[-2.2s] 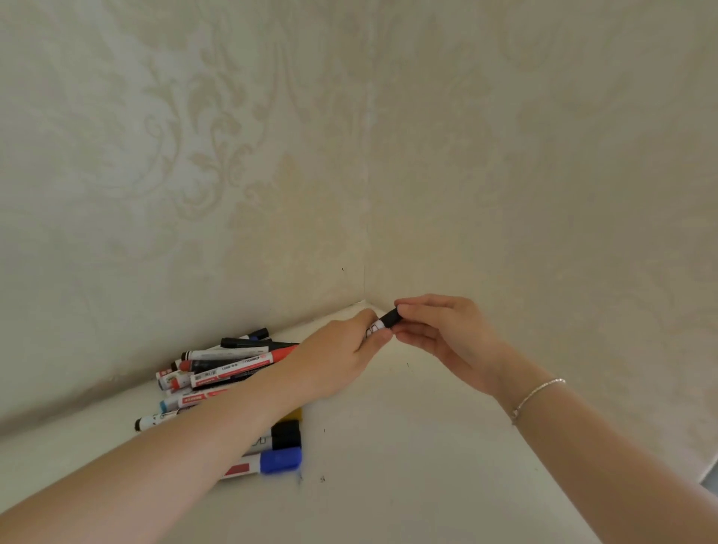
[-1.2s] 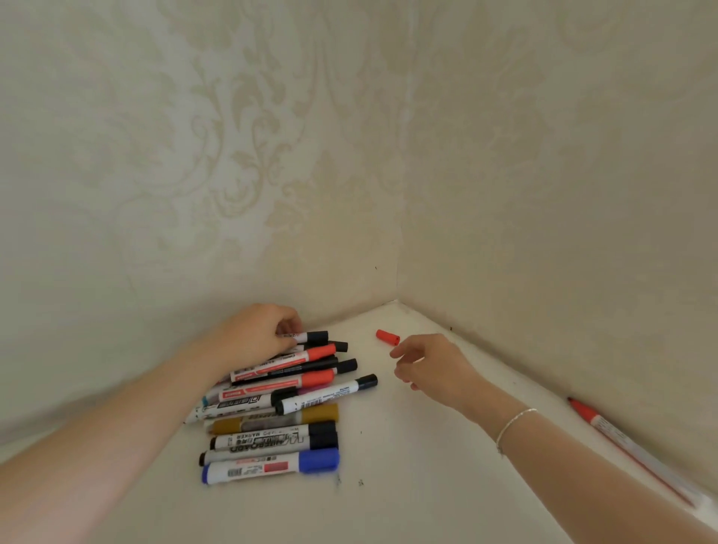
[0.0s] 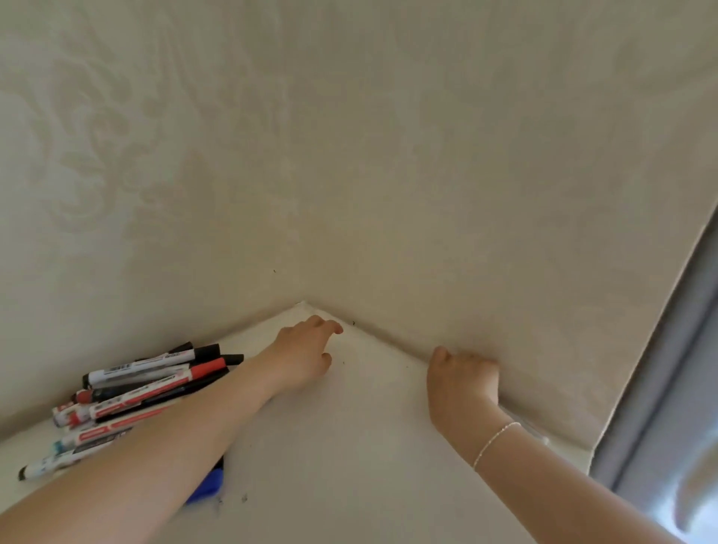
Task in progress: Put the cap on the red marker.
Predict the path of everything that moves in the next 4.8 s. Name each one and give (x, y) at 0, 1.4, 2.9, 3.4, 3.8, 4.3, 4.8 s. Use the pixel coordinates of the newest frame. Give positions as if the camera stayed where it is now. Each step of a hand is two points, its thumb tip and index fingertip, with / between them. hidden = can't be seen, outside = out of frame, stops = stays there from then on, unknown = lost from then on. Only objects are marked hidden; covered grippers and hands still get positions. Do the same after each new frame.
red marker cap: hidden (287, 319) hidden (236, 323) (269, 348) (283, 343) (219, 348)
red and white marker: (510, 417) (325, 330) (250, 331) (231, 341) (275, 399) (260, 395) (182, 419)
white marker with black cap: (208, 416) (208, 416) (208, 416) (208, 416) (208, 416) (222, 408) (211, 419)
left hand: (325, 347)/(341, 323) (301, 334)/(299, 317) (262, 312)/(245, 329) (246, 287)/(253, 302) (176, 396)/(181, 364) (162, 410)/(175, 365) (163, 405)/(171, 378)
right hand: (452, 390)/(449, 362) (325, 332)/(312, 329) (239, 321)/(253, 345) (242, 340)/(250, 347) (263, 396)/(271, 394) (246, 380)/(262, 371) (187, 393)/(188, 401)

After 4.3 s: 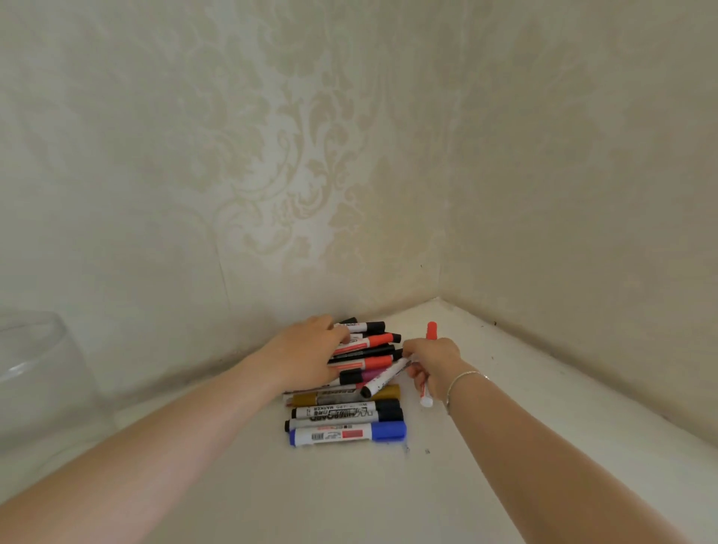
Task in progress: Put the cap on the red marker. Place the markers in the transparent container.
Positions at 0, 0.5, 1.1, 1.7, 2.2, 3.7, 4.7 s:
white marker with black cap: (353, 329) (353, 329) (353, 329) (353, 329) (353, 329) (364, 289) (348, 292)
red marker cap: (432, 330) (397, 321) (413, 326) (424, 316) hidden hidden (442, 302)
red and white marker: (429, 368) (401, 368) (407, 342) (412, 325) hidden hidden hidden
white marker with black cap: (388, 375) (407, 376) (392, 375) (377, 337) (417, 346) (412, 357) (407, 333)
bunch of red and black capped markers: hidden hidden hidden (382, 334) (410, 341) (406, 353) (393, 327)
left hand: (349, 364)/(355, 331) (349, 361)/(351, 341) (352, 344)/(349, 329) (383, 307)/(371, 320) (342, 334)/(350, 318) (370, 317)/(363, 319) (372, 313)/(367, 335)
right hand: (404, 355)/(412, 351) (376, 353)/(378, 359) (379, 344)/(376, 346) (380, 306)/(369, 311) (405, 322)/(408, 322) (397, 334)/(397, 335) (391, 301)/(398, 309)

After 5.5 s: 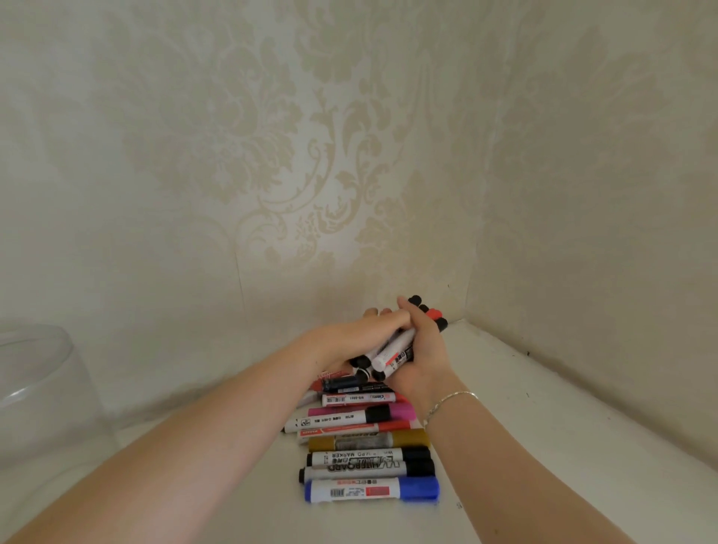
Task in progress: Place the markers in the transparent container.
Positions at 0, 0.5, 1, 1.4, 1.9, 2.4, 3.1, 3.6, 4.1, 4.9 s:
red marker cap: (463, 305) (455, 287) (406, 231) (370, 208) (240, 163) outside (189, 167) (476, 195) (483, 246) hidden
bunch of red and black capped markers: (401, 342) (402, 320) (372, 286) (344, 279) (218, 236) outside (180, 280) (445, 270) (449, 294) (389, 321)
round transparent container: (47, 415) (47, 415) (47, 415) (47, 415) (47, 415) (47, 415) (195, 386) (397, 337) (400, 329) (390, 295)
left hand: (416, 321)/(408, 343) (351, 302)/(385, 319) (351, 298)/(361, 295) (333, 297)/(340, 296) (211, 269)/(201, 274) outside (238, 342)/(201, 253) (480, 304)/(464, 232) (463, 309)/(444, 231) (428, 339)/(392, 234)
right hand: (387, 304)/(379, 312) (389, 294)/(409, 288) (349, 247)/(388, 230) (321, 247)/(386, 181) (170, 210)/(202, 194) outside (126, 275)/(145, 242) (412, 255)/(427, 257) (412, 272)/(441, 251) (384, 281)/(403, 316)

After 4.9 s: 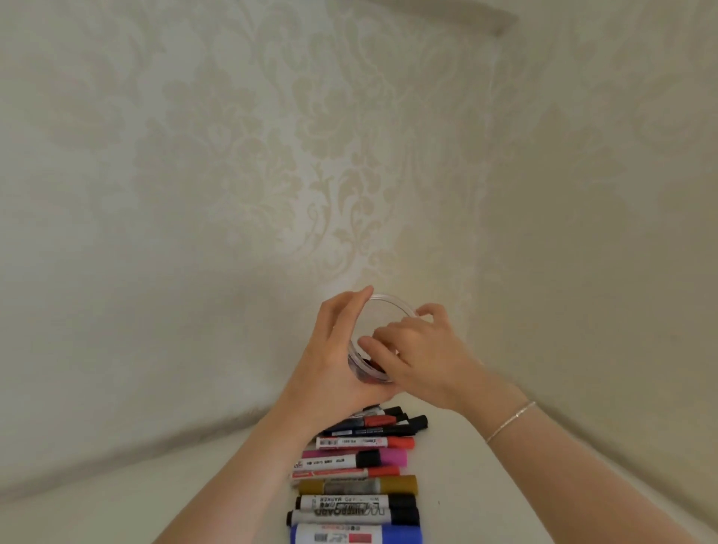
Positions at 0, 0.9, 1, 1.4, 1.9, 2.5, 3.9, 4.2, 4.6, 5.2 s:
bunch of red and black capped markers: (370, 366) (335, 381) (338, 387) (343, 398) (336, 387) (322, 385) (313, 390) (317, 388) hidden hidden
round transparent container: (379, 340) (347, 351) (347, 355) (346, 360) (338, 358) (321, 356) (312, 359) (319, 358) (326, 359) (327, 361)
bunch of red markers and thin black pen: (365, 432) (365, 432) (365, 432) (365, 432) (365, 432) (365, 432) (402, 365) (410, 321) (327, 355) (337, 370)
left hand: (406, 384)/(373, 288) (368, 407)/(331, 290) (368, 410)/(331, 293) (363, 415)/(328, 301) (355, 417)/(325, 303) (338, 412)/(305, 303) (331, 412)/(293, 309) (340, 416)/(297, 301) (347, 415)/(298, 296) (349, 416)/(308, 298)
right hand: (365, 329)/(385, 361) (337, 360)/(290, 346) (341, 361)/(302, 380) (306, 380)/(307, 381) (338, 349)/(311, 361) (378, 330)/(369, 319) (390, 363)/(385, 362) (401, 330)/(393, 335) (337, 351)/(336, 342) (339, 382)/(332, 379)

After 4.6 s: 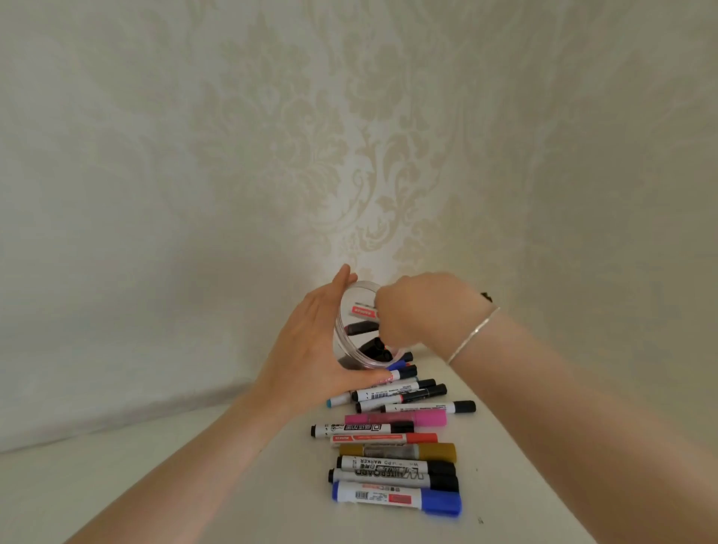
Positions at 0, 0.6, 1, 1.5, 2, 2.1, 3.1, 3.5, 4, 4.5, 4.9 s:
round transparent container: (370, 326) (372, 328) (371, 326) (376, 326) (372, 326) (373, 326) (377, 331) (382, 332) (399, 327) (405, 328) (405, 336)
bunch of red markers and thin black pen: (376, 320) (387, 334) (389, 328) (376, 339) (366, 342) hidden hidden hidden hidden hidden hidden
bunch of black and white markers: (406, 397) (406, 397) (406, 397) (406, 397) (406, 397) (406, 397) (399, 394) (412, 394) (468, 297) (438, 319) (402, 339)
left hand: (393, 380)/(347, 262) (395, 380)/(357, 264) (396, 377)/(355, 263) (398, 379)/(361, 265) (396, 379)/(358, 268) (397, 379)/(360, 270) (399, 382)/(369, 275) (406, 385)/(371, 270) (425, 382)/(386, 270) (428, 377)/(392, 264) (426, 386)/(397, 271)
right hand: (382, 318)/(381, 311) (385, 348)/(377, 345) (365, 343)/(360, 316) (369, 327)/(365, 319) (360, 332)/(348, 325) (359, 343)/(347, 338) (411, 410)/(398, 379) (425, 398)/(410, 377) (468, 311)/(462, 307) (450, 334)/(445, 330) (400, 355)/(396, 334)

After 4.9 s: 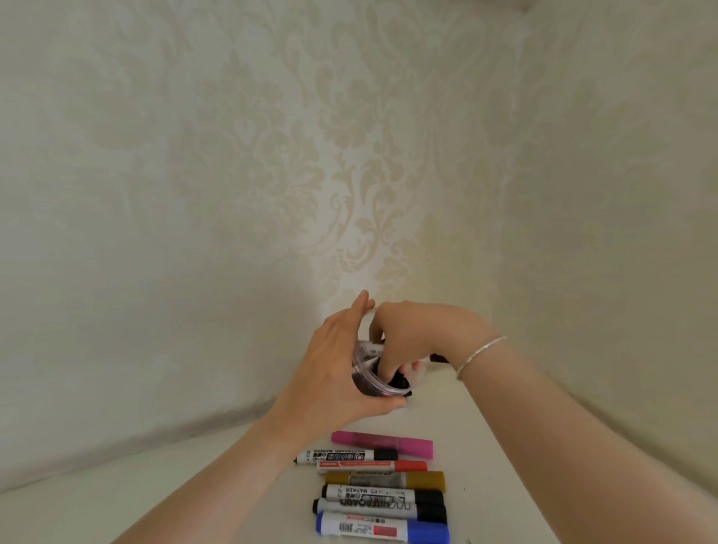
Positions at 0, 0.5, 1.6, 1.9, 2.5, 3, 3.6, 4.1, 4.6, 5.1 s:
round transparent container: (384, 357) (384, 354) (365, 341) (359, 353) (355, 360) (352, 355) (357, 343) (362, 347) (369, 348) (366, 342)
bunch of black and white markers: (384, 359) (384, 362) (365, 350) (359, 354) (356, 358) (351, 353) hidden hidden hidden hidden
bunch of teal and red tipped white markers: (356, 407) (356, 407) (356, 407) (368, 410) (385, 413) (431, 342) (421, 329) (356, 328) (358, 335) (351, 328)
left hand: (407, 406)/(373, 293) (407, 406)/(372, 293) (388, 397)/(351, 291) (385, 412)/(350, 301) (377, 421)/(346, 305) (375, 412)/(341, 304) (386, 394)/(341, 293) (395, 396)/(348, 292) (401, 400)/(358, 296) (398, 394)/(352, 293)
right hand: (381, 376)/(377, 354) (367, 357)/(363, 338) (381, 335)/(364, 340) (380, 396)/(368, 395) (398, 417)/(385, 401) (436, 368)/(426, 357) (434, 354)/(419, 356) (364, 321)/(368, 311) (350, 335)/(368, 317) (367, 332)/(350, 332)

